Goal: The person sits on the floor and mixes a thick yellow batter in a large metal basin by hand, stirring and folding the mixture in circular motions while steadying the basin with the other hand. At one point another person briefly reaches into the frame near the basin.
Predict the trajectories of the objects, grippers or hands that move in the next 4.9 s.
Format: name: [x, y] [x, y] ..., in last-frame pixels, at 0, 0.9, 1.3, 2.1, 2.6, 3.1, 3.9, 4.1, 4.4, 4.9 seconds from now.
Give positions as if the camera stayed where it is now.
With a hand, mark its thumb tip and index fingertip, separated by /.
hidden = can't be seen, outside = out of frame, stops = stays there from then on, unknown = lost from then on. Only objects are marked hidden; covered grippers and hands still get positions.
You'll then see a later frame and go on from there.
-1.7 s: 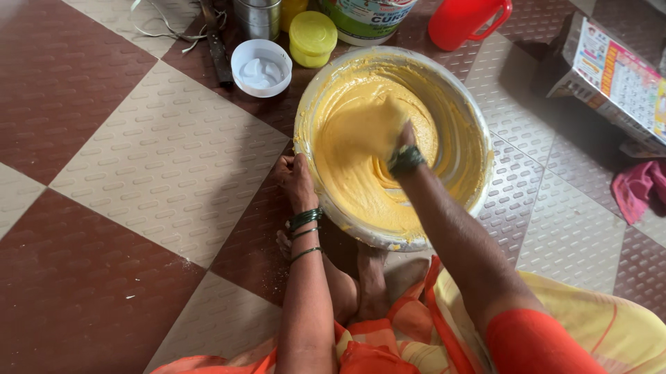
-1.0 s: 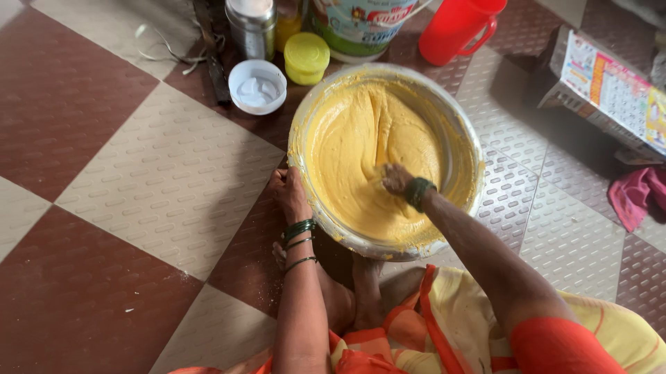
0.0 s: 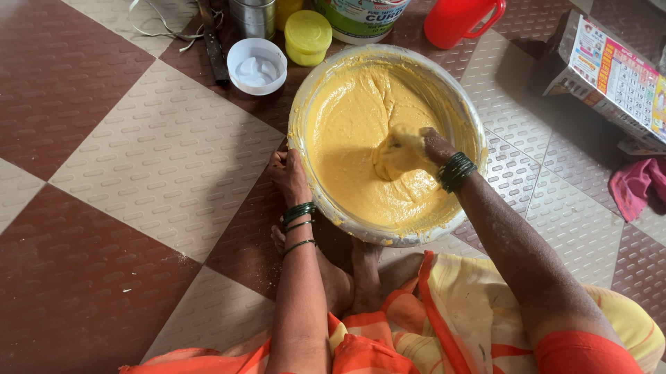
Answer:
right hand: [404, 141]/[395, 137] [394, 143]/[388, 138] [398, 123]/[389, 142] [365, 171]/[355, 165] [387, 102]/[390, 100] [374, 121]/[388, 97] [392, 112]/[391, 108] [409, 103]/[418, 88] [404, 108]/[408, 96] [371, 170]/[364, 167]

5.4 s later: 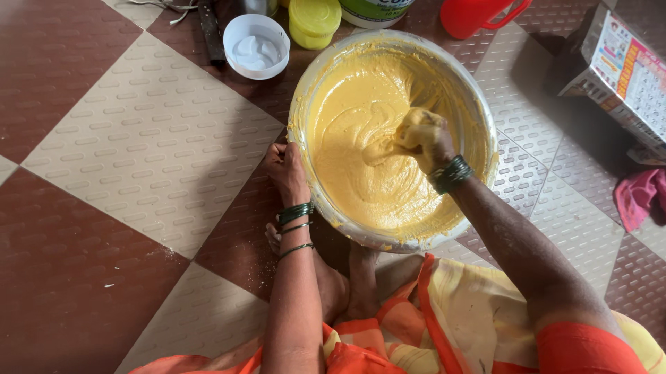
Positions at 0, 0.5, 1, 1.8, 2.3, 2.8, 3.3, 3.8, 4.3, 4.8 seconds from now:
right hand: [410, 131]/[417, 133] [383, 140]/[382, 131] [404, 110]/[388, 121] [344, 139]/[340, 131] [403, 119]/[404, 99] [415, 198]/[421, 202] [340, 146]/[329, 128] [387, 99]/[381, 83] [428, 170]/[423, 165] [339, 188]/[335, 182]

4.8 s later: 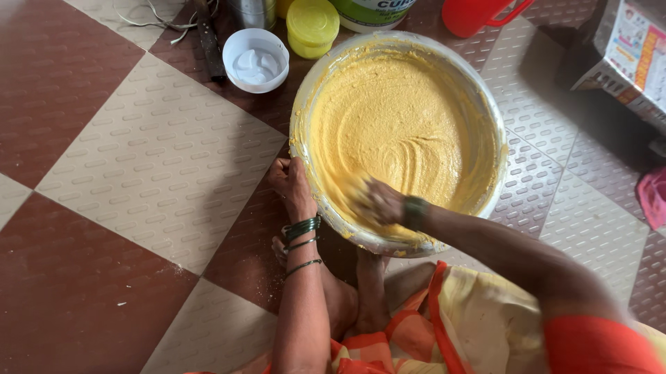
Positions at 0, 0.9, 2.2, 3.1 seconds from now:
left hand: [295, 160]/[292, 175] [289, 169]/[284, 185] [302, 154]/[302, 166] [294, 161]/[292, 175]
right hand: [347, 194]/[342, 187] [349, 96]/[342, 92] [396, 83]/[401, 83] [371, 133]/[356, 128]

